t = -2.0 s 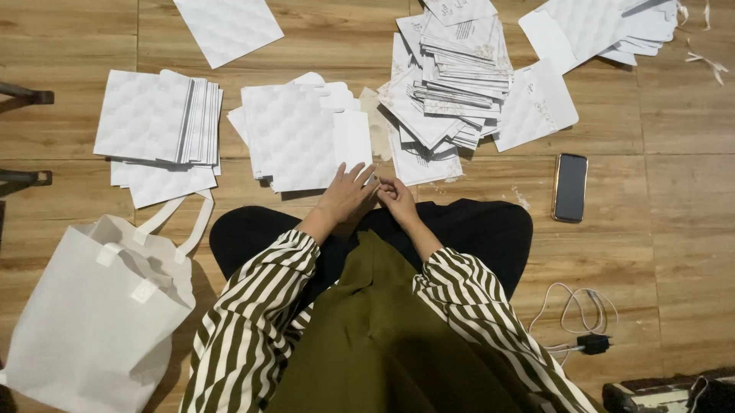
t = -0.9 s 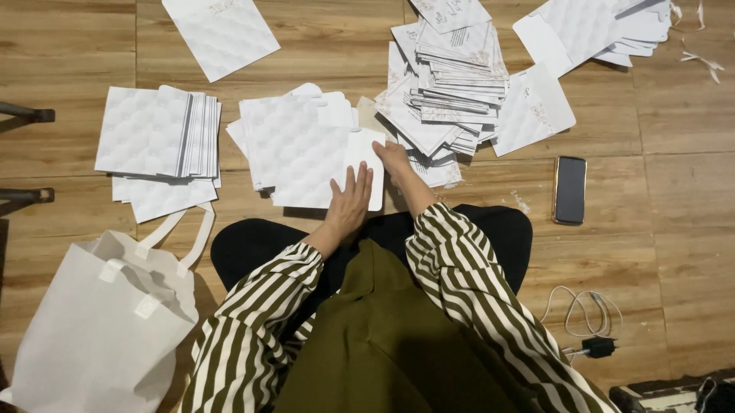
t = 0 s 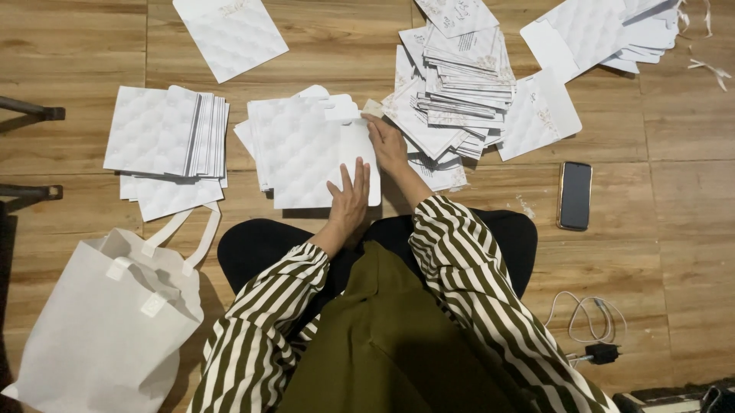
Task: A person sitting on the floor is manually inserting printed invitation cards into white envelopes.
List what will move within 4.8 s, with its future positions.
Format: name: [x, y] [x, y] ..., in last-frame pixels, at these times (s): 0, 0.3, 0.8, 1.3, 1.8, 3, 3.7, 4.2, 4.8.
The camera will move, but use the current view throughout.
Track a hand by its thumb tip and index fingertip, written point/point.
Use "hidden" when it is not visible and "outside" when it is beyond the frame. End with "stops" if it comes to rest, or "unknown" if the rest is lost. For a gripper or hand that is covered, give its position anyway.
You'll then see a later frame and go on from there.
white embossed envelope: [319, 166] [300, 152] [310, 166] stops
printed invitation card: [458, 13] [458, 13] [458, 13] [453, 8] [460, 23] [444, 160] [391, 193] [405, 175] [405, 174]
left hand: [357, 189]/[366, 164] [353, 203]/[350, 154] [344, 191]/[327, 162] [346, 173]/[326, 149] [347, 168]/[330, 141] [366, 175]/[370, 175] [358, 186]/[355, 179] stops
right hand: [371, 125]/[363, 117] [397, 141]/[401, 127] [502, 85]/[504, 80] [459, 35]/[479, 28] [457, 57]/[459, 59] [446, 195]/[449, 183] [420, 215]/[415, 218] [426, 205]/[423, 207] [424, 205]/[423, 205]

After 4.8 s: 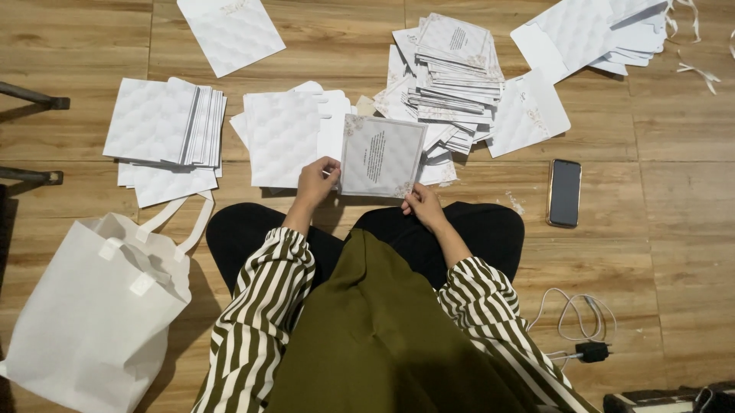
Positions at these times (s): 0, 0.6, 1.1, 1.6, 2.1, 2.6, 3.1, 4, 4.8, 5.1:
white embossed envelope: [293, 147] [293, 147] [293, 147] [293, 147] [291, 141] [284, 144] [275, 137] [274, 141] stops
printed invitation card: [382, 157] [382, 165] [372, 198] [377, 166] [371, 141] [354, 158] [337, 141] [337, 143] [341, 133] [350, 130]
left hand: [337, 173]/[338, 168] [337, 178]/[339, 171] [342, 179]/[340, 164] [342, 177]/[339, 173] [288, 185]/[317, 161] [297, 184]/[316, 157] [302, 146]/[251, 117] [301, 144]/[253, 115] [307, 138]/[252, 113] [307, 135]/[246, 110]
right hand: [406, 195]/[405, 194] [413, 192]/[409, 191] [417, 187]/[413, 176] [407, 188]/[405, 186] [392, 177]/[394, 176] [384, 186]/[383, 185] [379, 161]/[379, 156] [376, 164]/[375, 158] [385, 153]/[385, 149] [395, 153]/[396, 150]

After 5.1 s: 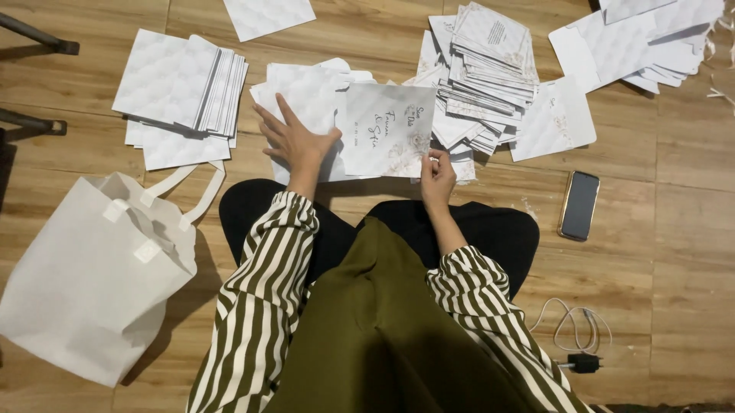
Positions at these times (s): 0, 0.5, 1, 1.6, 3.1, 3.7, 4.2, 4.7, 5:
white embossed envelope: [315, 138] [317, 139] [314, 137] [326, 138] [338, 144] [379, 137] [338, 111] [291, 17] [270, 28]
printed invitation card: [388, 131] [398, 134] [391, 139] [368, 141] [380, 149] [411, 142] hidden hidden hidden
left hand: [337, 127]/[276, 92] [338, 131]/[280, 94] [337, 129]/[273, 91] [348, 136]/[293, 92] [362, 143]/[307, 94] [350, 139]/[328, 116] [314, 125]/[308, 126] [290, 44]/[292, 49] [310, 82]/[288, 67]
right hand: [427, 158]/[428, 154] [440, 161]/[441, 159] [429, 169]/[430, 167] [390, 167]/[395, 161] [391, 155]/[393, 151] [413, 144]/[411, 143] [394, 180]/[393, 181] [362, 221]/[360, 222] [363, 211]/[361, 214]

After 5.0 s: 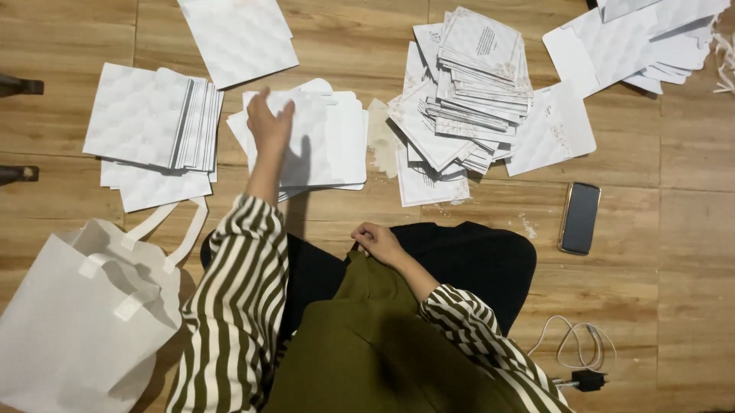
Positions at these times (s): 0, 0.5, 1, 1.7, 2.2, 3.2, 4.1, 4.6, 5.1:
white embossed envelope: [301, 140] [301, 140] [301, 140] [301, 140] [301, 140] [291, 162] [290, 157] [290, 147] [290, 149]
printed invitation card: [481, 42] [481, 42] [482, 47] [476, 46] [444, 27] [390, 186] [370, 165] [357, 156] [356, 157]
left hand: [292, 106]/[268, 91] [317, 154]/[291, 122] [319, 147]/[294, 115] [322, 148]/[299, 117] [343, 139]/[323, 112] [330, 174]/[293, 145] [325, 164]/[276, 135] [302, 150]/[260, 128] [304, 152]/[262, 124]
right hand: [356, 236]/[354, 238] [486, 83]/[493, 78] [484, 70]/[525, 77] [434, 54]/[468, 55] [490, 73]/[472, 84] [407, 212]/[409, 207] [393, 187]/[396, 179] [388, 173]/[387, 165] [393, 171]/[393, 165]

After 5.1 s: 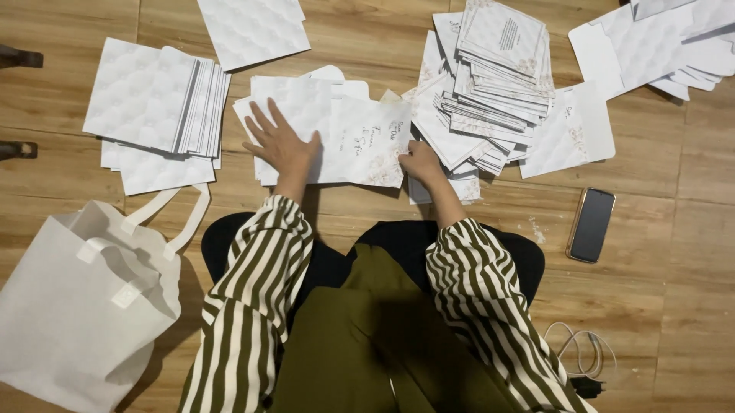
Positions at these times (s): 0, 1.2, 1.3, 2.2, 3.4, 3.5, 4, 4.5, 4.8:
white embossed envelope: [300, 131] [290, 140] [291, 140] [307, 157] [340, 163] [345, 159] [360, 158] [371, 162] [362, 150]
printed invitation card: [367, 141] [373, 171] [372, 169] [373, 172] [389, 176] [400, 175] [412, 170] [412, 172] hidden
left hand: [314, 133]/[270, 101] [325, 138]/[324, 101] [325, 139]/[326, 100] [344, 154]/[345, 116] [348, 162]/[320, 118] [334, 150]/[285, 117] [314, 140]/[318, 133] [328, 146]/[333, 139] [313, 137]/[311, 128]
right hand: [405, 157]/[406, 151] [400, 191]/[399, 190] [401, 187]/[399, 184] [391, 186]/[391, 193] [422, 184]/[424, 179] [429, 180]/[432, 176] [438, 180]/[440, 177] [412, 176]/[413, 172] [446, 161]/[443, 143]

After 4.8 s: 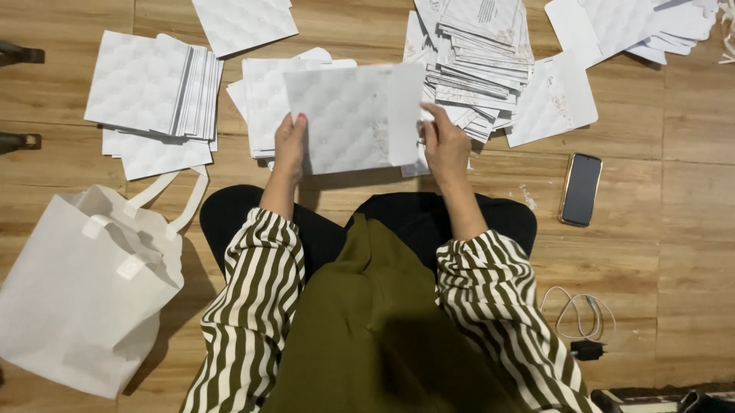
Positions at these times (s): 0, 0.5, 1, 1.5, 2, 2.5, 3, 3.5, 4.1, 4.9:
white embossed envelope: [347, 119] [320, 107] [323, 106] [242, 5] [243, 20] stops
printed invitation card: [481, 14] [481, 14] [481, 14] [481, 14] [481, 14] [481, 14] [474, 14] [461, 5] [386, 160] [377, 99]
left hand: [300, 113]/[299, 106] [284, 120]/[291, 112] [284, 118]/[290, 110] [206, 14]/[203, 13] [287, 110]/[265, 91] [308, 104]/[293, 82] [315, 103]/[303, 82] [329, 109]/[319, 86] [354, 165]/[353, 155] [285, 138]/[316, 127]
right hand: [425, 121]/[420, 103] [387, 114]/[398, 61] [391, 129]/[410, 88] [387, 209]/[385, 198] [382, 173]/[377, 171] [455, 24]/[492, 7] [427, 29]/[468, 23] [480, 36]/[478, 24] [425, 171]/[436, 158] [408, 113]/[407, 107]

